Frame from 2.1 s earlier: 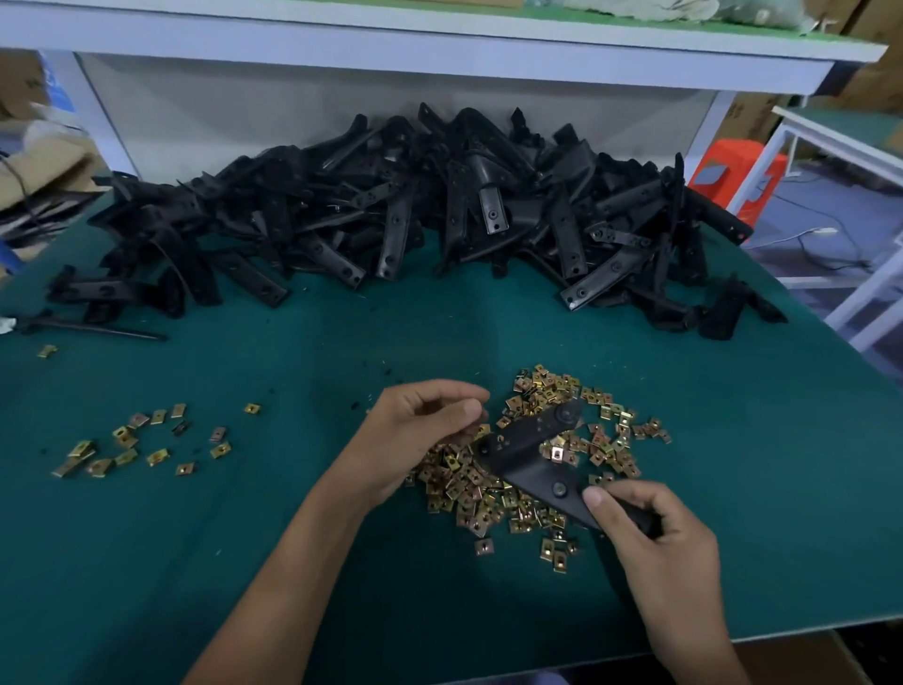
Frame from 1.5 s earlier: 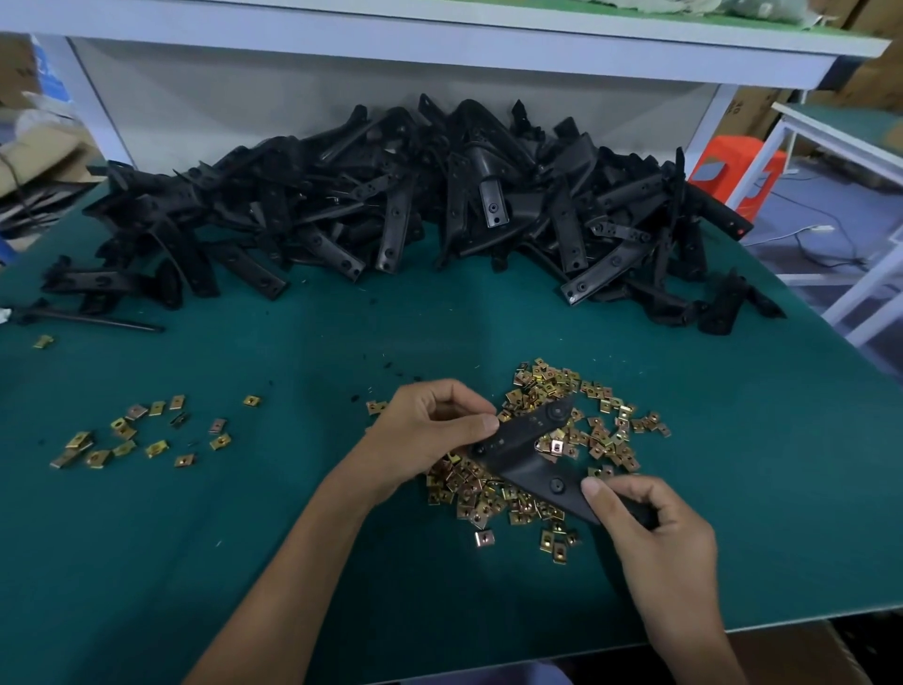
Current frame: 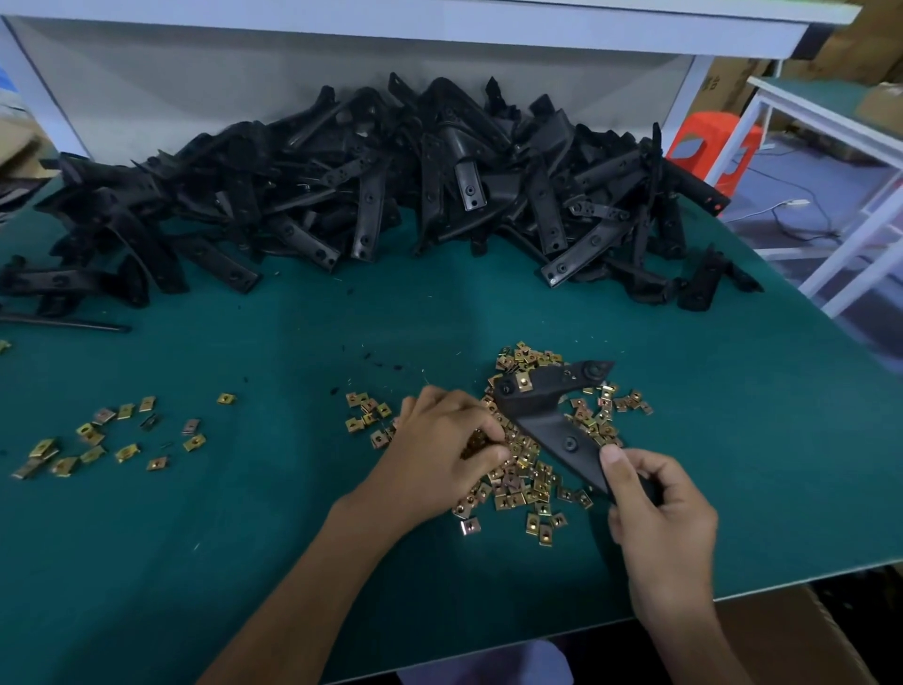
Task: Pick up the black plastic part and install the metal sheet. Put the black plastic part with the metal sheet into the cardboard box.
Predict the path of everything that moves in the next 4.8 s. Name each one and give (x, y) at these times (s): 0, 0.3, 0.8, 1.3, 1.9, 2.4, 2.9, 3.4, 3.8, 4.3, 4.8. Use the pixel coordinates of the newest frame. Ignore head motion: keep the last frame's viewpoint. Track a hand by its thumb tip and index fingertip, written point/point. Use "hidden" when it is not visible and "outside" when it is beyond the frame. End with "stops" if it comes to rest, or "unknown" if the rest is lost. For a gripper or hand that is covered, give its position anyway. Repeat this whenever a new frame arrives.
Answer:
black angled plastic part: (547, 425) (546, 427) (541, 431) (541, 432) (513, 454) (507, 463) (509, 463) (514, 458) (518, 451) (623, 489) outside
small brass metal clip: (523, 380) (521, 382) (512, 388) (511, 389) (468, 427) (467, 425) (465, 424) (464, 423) (469, 414) (815, 545) outside
small brass metal clip: hidden hidden hidden (429, 359) (460, 373) (486, 395) (491, 402) (503, 407) (509, 398) (625, 420) outside
left hand: (510, 444)/(503, 440) (478, 397)/(478, 393) (419, 379)/(427, 354) (439, 370)/(438, 354) (457, 380)/(469, 362) (487, 400)/(499, 385) (502, 414)/(507, 388) (512, 428)/(512, 393) (514, 419)/(519, 381) (619, 436)/(628, 401) outside
right hand: (617, 452)/(612, 457) (618, 454)/(610, 457) (616, 456)/(606, 455) (614, 458)/(606, 458) (577, 474)/(578, 477) (569, 479)/(571, 482) (571, 477)/(573, 467) (569, 472)/(573, 480) (572, 467)/(576, 474) (657, 560)/(660, 542) outside

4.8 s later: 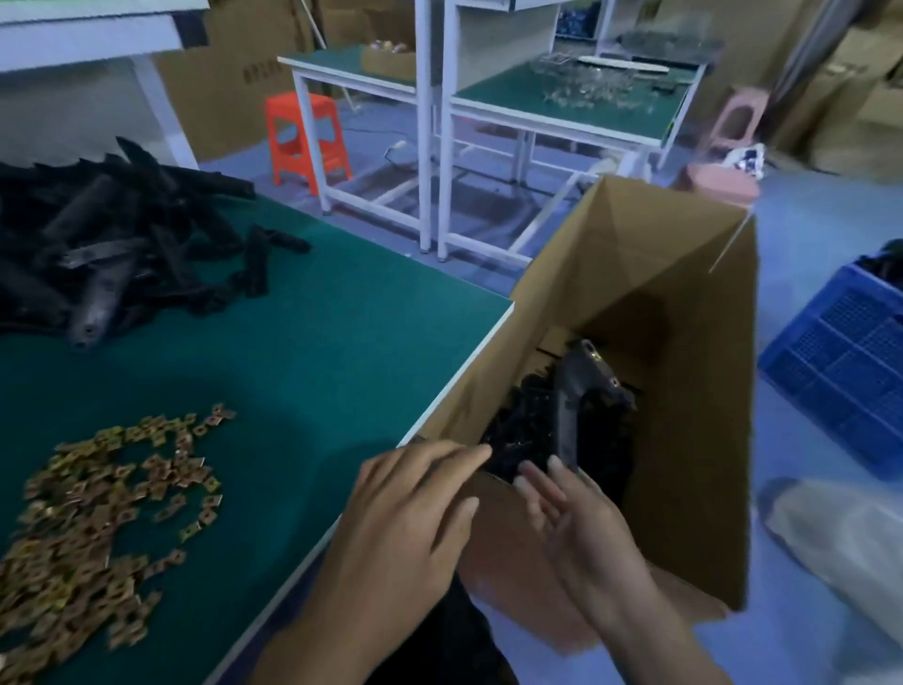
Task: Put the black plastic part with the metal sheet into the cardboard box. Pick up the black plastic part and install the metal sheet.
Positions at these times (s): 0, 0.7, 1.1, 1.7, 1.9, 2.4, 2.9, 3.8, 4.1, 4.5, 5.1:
black angled plastic part: outside outside outside (44, 587) (104, 639) (103, 556) (132, 566) (142, 557) (146, 554) (152, 543) (152, 531)
left hand: (472, 499)/(485, 446) outside unknown
right hand: (542, 466)/(556, 453) (198, 525)/(170, 517) unknown

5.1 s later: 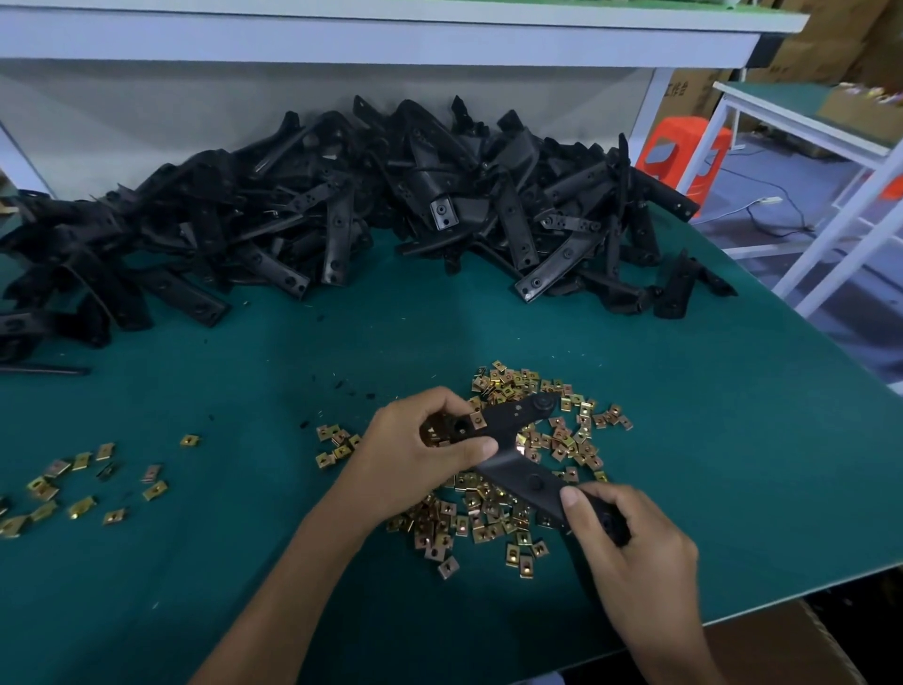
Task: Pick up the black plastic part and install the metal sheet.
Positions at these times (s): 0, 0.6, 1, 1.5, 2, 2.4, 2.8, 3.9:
black angled plastic part: (514, 468) (532, 449) (528, 454) (514, 470) (497, 486) (490, 498) (489, 500) (507, 488)
small brass metal clip: (477, 419) (510, 396) (504, 399) (476, 422) (457, 445) (442, 463) (443, 462) (460, 444)
small brass metal clip: hidden hidden hidden (440, 382) (478, 397) (476, 404) (480, 412) (502, 430)
left hand: (494, 440)/(476, 428) (458, 413)/(447, 390) (439, 406)/(439, 403) (443, 389)/(459, 372) (473, 402)/(491, 383) (481, 411)/(487, 392) (485, 420)/(488, 408) (517, 443)/(515, 412)
right hand: (571, 504)/(570, 501) (599, 493)/(587, 494) (595, 494)/(585, 499) (574, 507)/(570, 503) (554, 514)/(561, 507) (538, 514)/(558, 514) (542, 511)/(558, 522) (571, 500)/(567, 511)

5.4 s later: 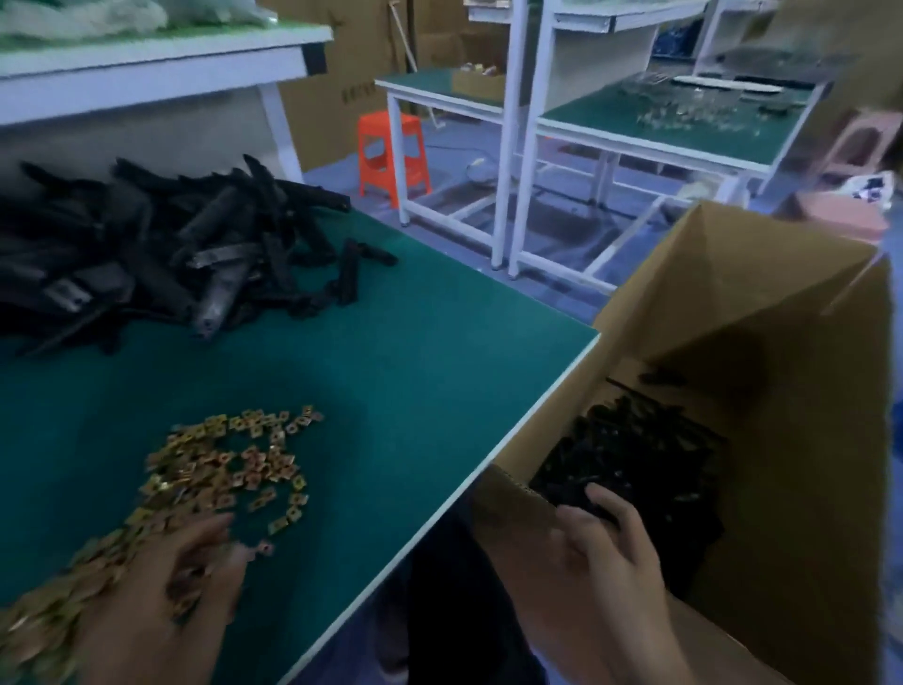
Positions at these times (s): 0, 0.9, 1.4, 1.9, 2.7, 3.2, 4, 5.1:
black angled plastic part: hidden hidden hidden hidden (104, 513) (189, 506) (143, 569) (164, 581)
small brass metal clip: hidden hidden hidden hidden hidden hidden outside (31, 587)

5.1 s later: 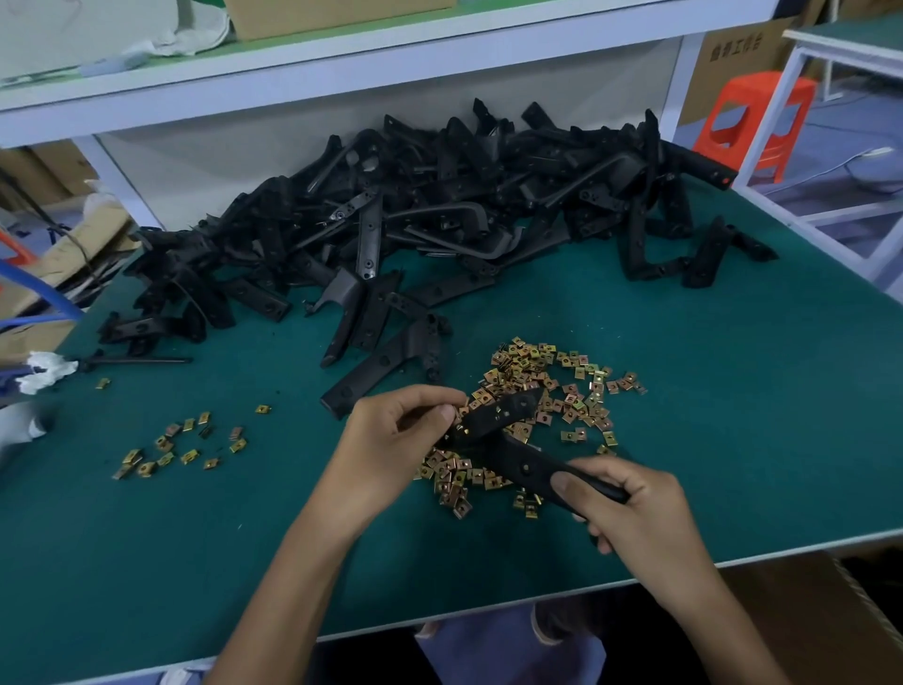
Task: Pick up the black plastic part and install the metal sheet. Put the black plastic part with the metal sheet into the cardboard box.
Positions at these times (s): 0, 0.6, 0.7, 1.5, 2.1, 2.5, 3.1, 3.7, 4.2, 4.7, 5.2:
black angled plastic part: (514, 458) (513, 455) (513, 455) (524, 447) (526, 442) (521, 446) (517, 458) (527, 458) (633, 515) outside hidden
small brass metal clip: (459, 412) (459, 422) (458, 425) (475, 410) (479, 406) (474, 411) (471, 415) (467, 419) hidden hidden hidden
small brass metal clip: hidden hidden hidden hidden hidden (445, 359) (504, 388) (509, 406) (635, 448) outside hidden
left hand: (450, 409)/(467, 398) (473, 438)/(468, 404) (475, 439)/(467, 416) (470, 419)/(486, 413) (475, 399)/(472, 395) (436, 368)/(464, 346) (499, 389)/(511, 381) (518, 421)/(517, 391) (629, 464)/(627, 426) outside (360, 387)/(347, 363)
right hand: (558, 480)/(556, 478) (556, 480)/(555, 478) (556, 479)/(557, 480) (565, 472)/(568, 475) (570, 472)/(572, 476) (565, 475)/(568, 480) (558, 480)/(563, 483) (561, 476)/(565, 482) (664, 570)/(660, 560) outside (659, 530)/(658, 508)

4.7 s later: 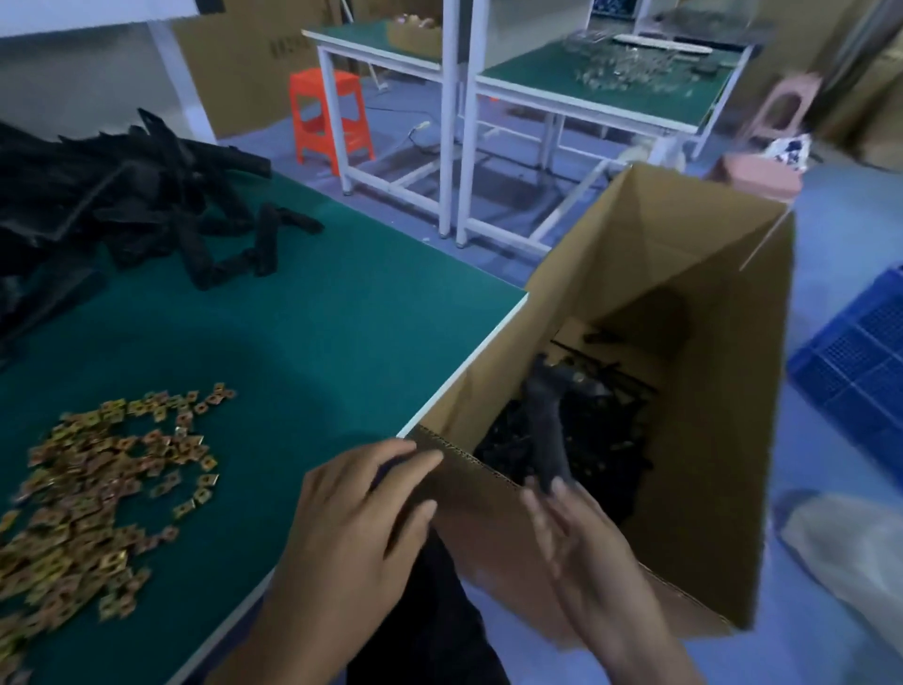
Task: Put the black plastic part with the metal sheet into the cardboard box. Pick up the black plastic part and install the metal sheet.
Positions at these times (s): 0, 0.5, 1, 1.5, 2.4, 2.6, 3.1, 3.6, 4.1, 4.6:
black angled plastic part: outside outside outside (114, 408) (38, 534) (20, 567) (30, 577) (21, 583) (2, 581) (14, 587)
left hand: (428, 501)/(434, 455) outside outside (123, 539)/(120, 509) outside outside outside outside outside outside
right hand: (543, 493)/(545, 476) (245, 530)/(221, 516) (176, 537)/(154, 542) (111, 491)/(101, 501) (78, 594)/(108, 538) (74, 613)/(96, 551) (91, 614)/(91, 561) (80, 618)/(85, 558) (76, 608)/(64, 577) (89, 610)/(91, 578)

